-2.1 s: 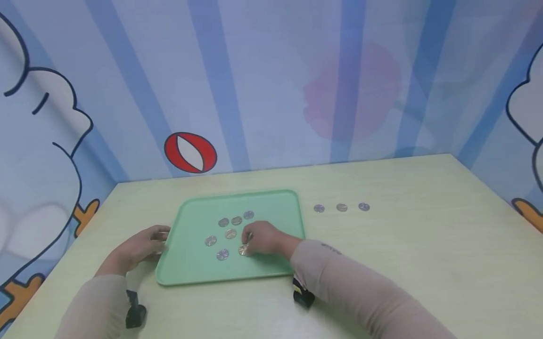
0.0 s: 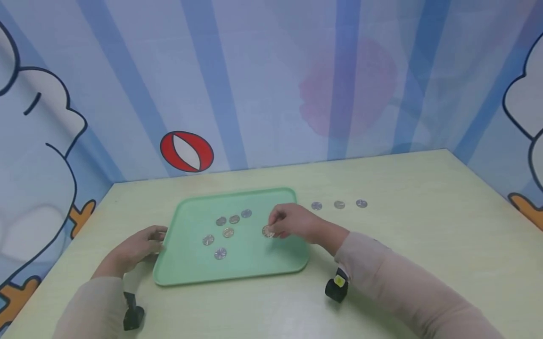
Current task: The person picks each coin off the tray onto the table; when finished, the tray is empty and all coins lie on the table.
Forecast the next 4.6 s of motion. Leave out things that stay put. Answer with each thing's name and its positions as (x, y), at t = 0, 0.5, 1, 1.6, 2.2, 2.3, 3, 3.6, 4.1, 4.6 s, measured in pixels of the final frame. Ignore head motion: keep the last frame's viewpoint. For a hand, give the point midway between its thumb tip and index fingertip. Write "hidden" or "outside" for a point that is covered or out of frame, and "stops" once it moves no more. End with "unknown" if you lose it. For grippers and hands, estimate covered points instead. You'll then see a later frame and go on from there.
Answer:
gold-toned coin: (267, 232) (295, 223) (325, 217) (354, 207) (373, 199) (376, 199) (379, 201) stops
right hand: (269, 223) (294, 215) (322, 210) (349, 202) (366, 195) (368, 195) (373, 197) (373, 196) (374, 196) (365, 191)

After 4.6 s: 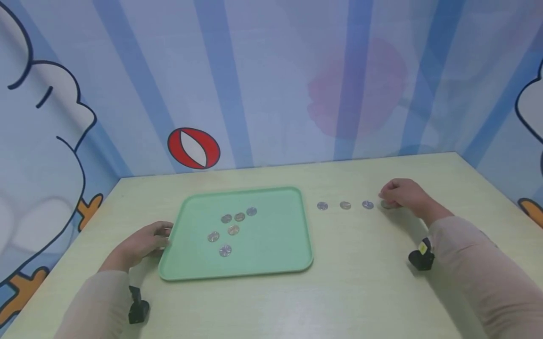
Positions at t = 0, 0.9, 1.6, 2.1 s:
right hand: (371, 192) (327, 202) (295, 213) (270, 221)

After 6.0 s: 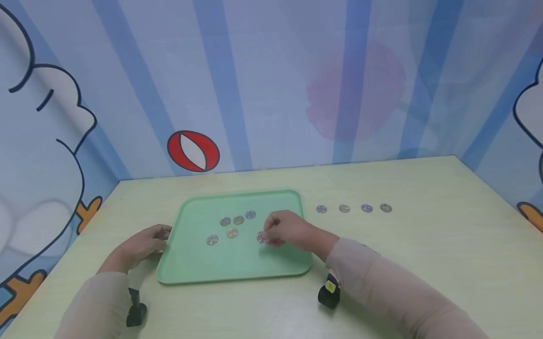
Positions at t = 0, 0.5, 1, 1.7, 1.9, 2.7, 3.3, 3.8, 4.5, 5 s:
silver coin: (262, 237) (285, 225) (308, 220) (326, 224) (329, 226) stops
right hand: (264, 229) (285, 219) (306, 214) (322, 216) (324, 219) (323, 220) (320, 215) (298, 213) (270, 210) (260, 207)

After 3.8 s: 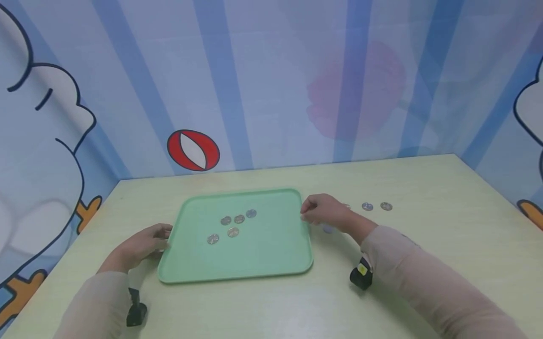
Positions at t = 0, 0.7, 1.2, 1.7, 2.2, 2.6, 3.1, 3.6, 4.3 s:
silver coin: (251, 214) (251, 214) (251, 214) (251, 214) (250, 215) (251, 215) (254, 212) (255, 210) (270, 206)
right hand: (299, 212) (271, 209) (261, 206) (251, 204) (250, 210) (252, 209) (259, 202) (259, 203) (272, 202)

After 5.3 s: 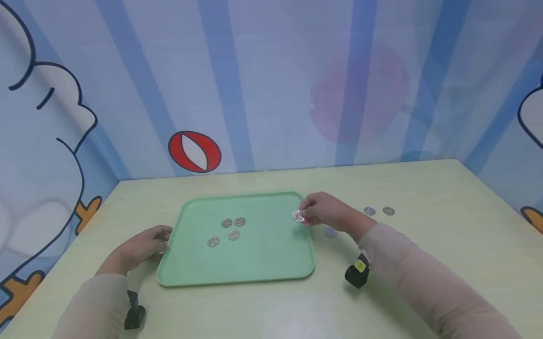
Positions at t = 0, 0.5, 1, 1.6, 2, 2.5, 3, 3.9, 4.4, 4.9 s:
silver coin: (299, 216) (317, 220) (338, 223) (349, 230) (354, 229) stops
right hand: (298, 210) (316, 213) (334, 213) (343, 220) (348, 220) (349, 220) (344, 216) (311, 216) (284, 217) (264, 217)

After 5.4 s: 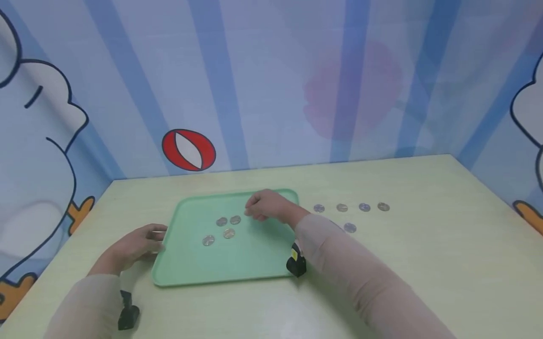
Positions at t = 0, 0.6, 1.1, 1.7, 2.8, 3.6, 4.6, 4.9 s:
gold-toned coin: (235, 219) (235, 219) (235, 221) (236, 222) (248, 219) (274, 212) (325, 216) (340, 220)
right hand: (247, 208) (237, 211) (235, 214) (238, 217) (248, 213) (272, 206) (321, 209) (333, 213)

